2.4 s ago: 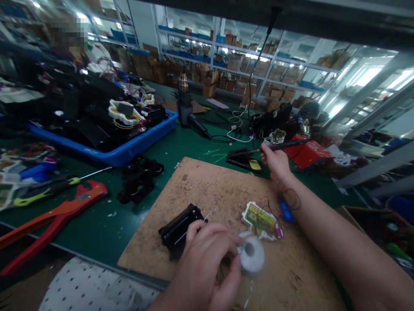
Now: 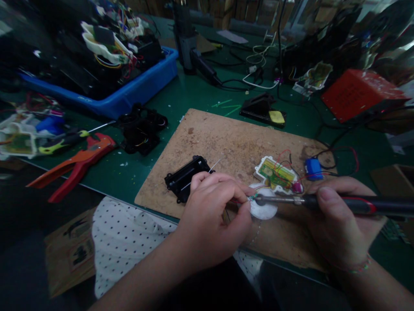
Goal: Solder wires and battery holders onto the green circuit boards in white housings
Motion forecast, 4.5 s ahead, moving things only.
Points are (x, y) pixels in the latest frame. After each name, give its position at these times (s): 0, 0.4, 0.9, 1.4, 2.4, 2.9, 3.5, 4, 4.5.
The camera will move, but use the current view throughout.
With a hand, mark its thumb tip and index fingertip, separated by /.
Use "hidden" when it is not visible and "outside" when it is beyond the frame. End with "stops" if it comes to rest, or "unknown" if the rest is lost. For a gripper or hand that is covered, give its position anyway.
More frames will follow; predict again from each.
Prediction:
black and red soldering iron: (343, 204) (342, 204) (350, 203) (335, 203) (306, 203) (306, 202) (308, 202) (326, 202) (375, 201)
left hand: (245, 202)/(246, 210) (244, 202)/(246, 210) (244, 203)/(245, 210) (244, 202)/(246, 209) (226, 242)/(236, 229) (232, 213)/(239, 214) (241, 198)/(244, 202) (247, 205)/(248, 210) (246, 205)/(249, 209)
right hand: (319, 190)/(316, 195) (318, 189)/(315, 195) (329, 188)/(325, 194) unknown

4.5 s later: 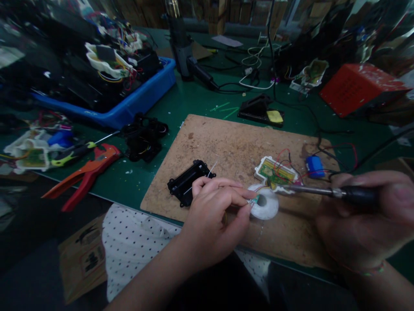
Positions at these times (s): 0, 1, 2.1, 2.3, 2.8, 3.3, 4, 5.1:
black and red soldering iron: (372, 197) (342, 200) (343, 202) (340, 202) (348, 202) (347, 193) (310, 207) (308, 206)
black battery holder with wires: (190, 181) (190, 181) (190, 181) (190, 181) (190, 181) (190, 181) (196, 173) (188, 177)
left hand: (246, 206)/(249, 210) (246, 206)/(247, 211) (245, 206)/(247, 211) (245, 205)/(247, 211) (245, 205)/(247, 212) (245, 205)/(247, 212) (204, 213)/(220, 205) (237, 201)/(241, 203)
right hand: (388, 188)/(347, 191) (323, 188)/(312, 193) (326, 191)/(314, 194) (323, 192)/(311, 195) (333, 191)/(318, 194) (321, 182)/(314, 167) (267, 199)/(276, 172) (268, 199)/(276, 173)

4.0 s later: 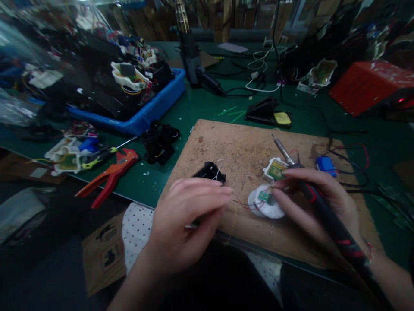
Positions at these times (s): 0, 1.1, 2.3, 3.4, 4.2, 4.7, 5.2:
black and red soldering iron: (320, 206) (318, 204) hidden (350, 198) (350, 199) (351, 199) (356, 200)
black battery holder with wires: (208, 174) (202, 177) (202, 182) stops
left hand: (218, 210)/(234, 202) (248, 199)/(252, 201) (256, 204)/(259, 209) stops

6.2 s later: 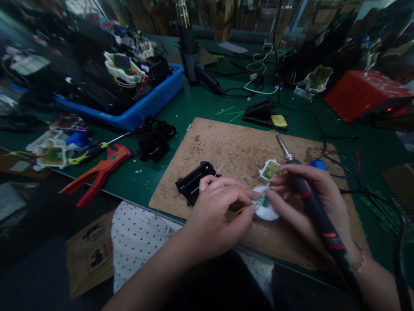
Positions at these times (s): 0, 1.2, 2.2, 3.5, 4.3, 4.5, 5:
black and red soldering iron: (308, 199) (312, 202) (309, 196) (359, 199) (336, 207) stops
left hand: (251, 206)/(252, 211) (230, 168)/(232, 167) (250, 199)/(252, 204) (250, 205)/(252, 212) stops
right hand: (269, 197)/(285, 167) (270, 196)/(286, 166) (269, 196)/(285, 167) (390, 197)/(345, 189) (330, 200)/(317, 199) stops

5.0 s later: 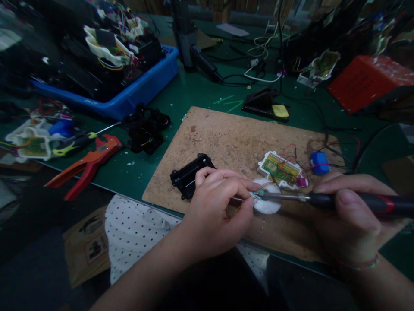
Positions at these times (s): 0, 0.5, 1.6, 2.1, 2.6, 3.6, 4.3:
black and red soldering iron: (348, 202) (349, 202) (354, 201) (365, 197) outside (295, 82) (295, 82)
black battery holder with wires: (192, 175) (192, 175) (192, 175) (192, 175) (192, 175) (192, 175) (197, 166)
left hand: (248, 198)/(251, 206) (248, 198)/(251, 205) (248, 199)/(252, 205) (248, 199)/(253, 205) (246, 199)/(249, 205) (249, 200)/(250, 207) (215, 198)/(222, 196)
right hand: (336, 194)/(323, 195) (338, 193)/(322, 194) (341, 191)/(324, 193) (367, 191)/(345, 186) outside (310, 120)/(303, 110) (314, 169)/(299, 161)

